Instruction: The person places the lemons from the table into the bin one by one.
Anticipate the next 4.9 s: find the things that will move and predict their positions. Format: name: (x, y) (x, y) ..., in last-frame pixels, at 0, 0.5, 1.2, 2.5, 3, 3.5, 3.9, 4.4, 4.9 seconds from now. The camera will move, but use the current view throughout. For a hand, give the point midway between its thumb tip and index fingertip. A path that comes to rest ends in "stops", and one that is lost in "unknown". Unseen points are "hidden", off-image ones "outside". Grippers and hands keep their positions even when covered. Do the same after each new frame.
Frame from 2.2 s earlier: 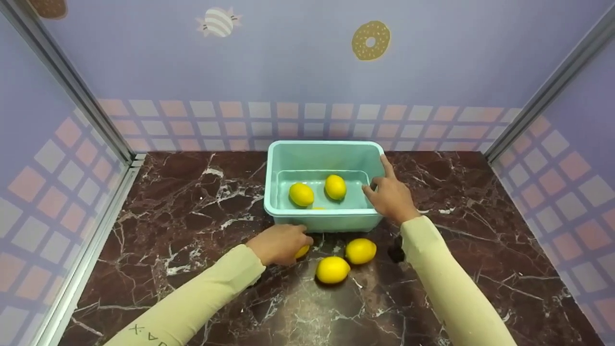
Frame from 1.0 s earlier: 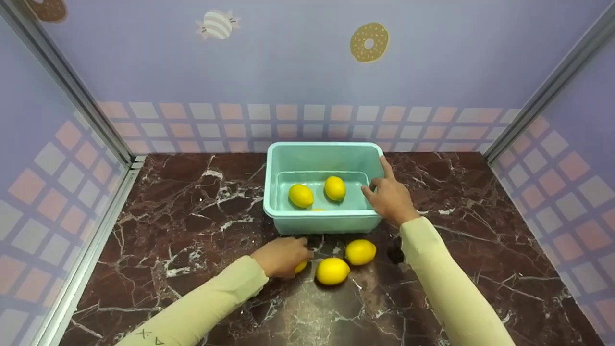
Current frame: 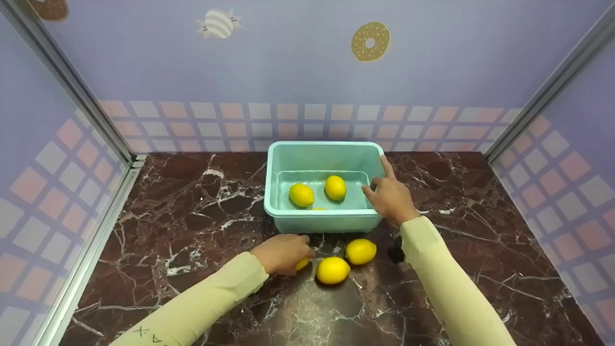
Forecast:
yellow lemon: (299, 262) (300, 261) (302, 258) (309, 254) (302, 266) (303, 270) stops

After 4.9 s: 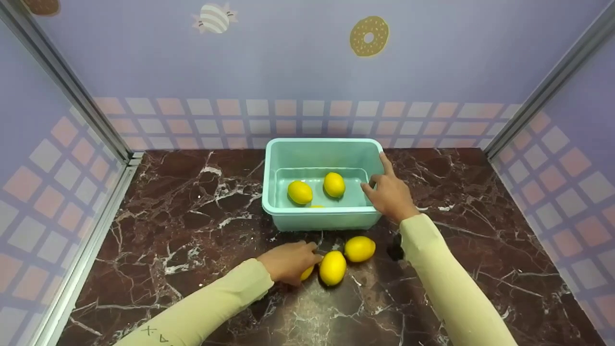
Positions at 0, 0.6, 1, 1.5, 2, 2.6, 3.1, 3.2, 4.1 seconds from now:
yellow lemon: (304, 271) (301, 269) (301, 265) (302, 262) (304, 260) (307, 257) (308, 255) (309, 254) (316, 251)
left hand: (306, 267) (306, 262) (305, 258) (306, 255) (306, 254) (309, 250) (309, 249) (310, 248) (317, 242)

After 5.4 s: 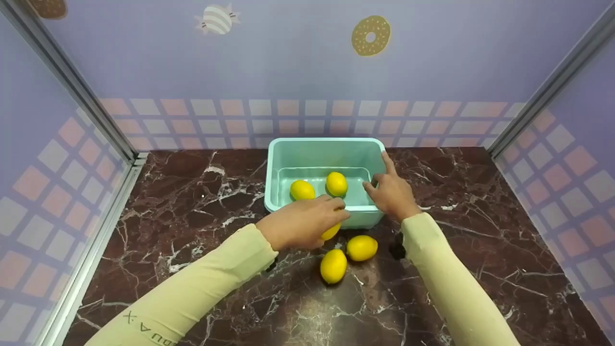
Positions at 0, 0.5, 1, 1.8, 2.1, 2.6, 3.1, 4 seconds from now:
yellow lemon: (329, 230) (330, 221) (331, 207) (335, 193) (335, 188) (338, 181) (340, 174) (341, 168)
left hand: (330, 225) (329, 217) (333, 202) (335, 189) (336, 183) (340, 176) (342, 170) (342, 163)

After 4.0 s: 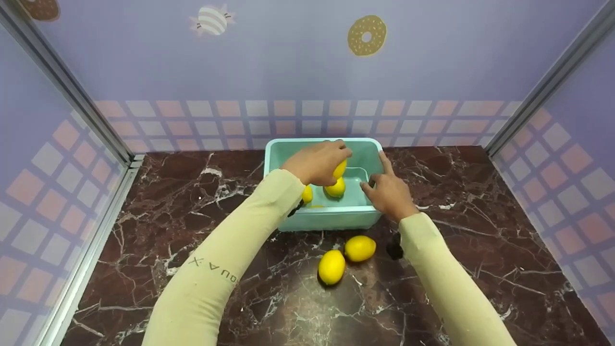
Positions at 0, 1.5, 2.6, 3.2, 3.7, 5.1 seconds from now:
yellow lemon: (338, 168) (311, 194) stops
left hand: (339, 164) (340, 174) (340, 200) (348, 223) (353, 233) (361, 245)

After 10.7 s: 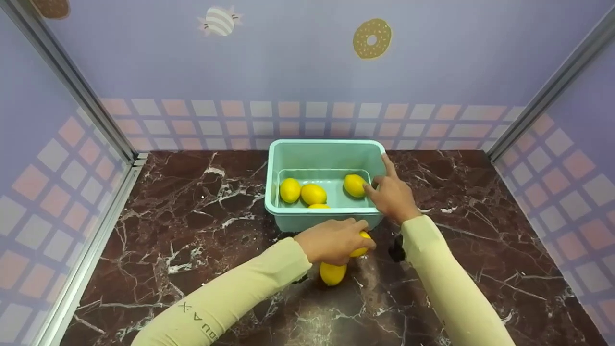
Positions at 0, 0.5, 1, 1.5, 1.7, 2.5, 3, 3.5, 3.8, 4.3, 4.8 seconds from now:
yellow lemon: (359, 244) (360, 240) (360, 234) (362, 222) (360, 210) (354, 180) (352, 203) stops
left hand: (358, 248) (357, 244) (357, 238) (357, 225) (357, 213) (351, 184) (351, 174) (355, 193) (354, 206) (352, 241) (349, 267)

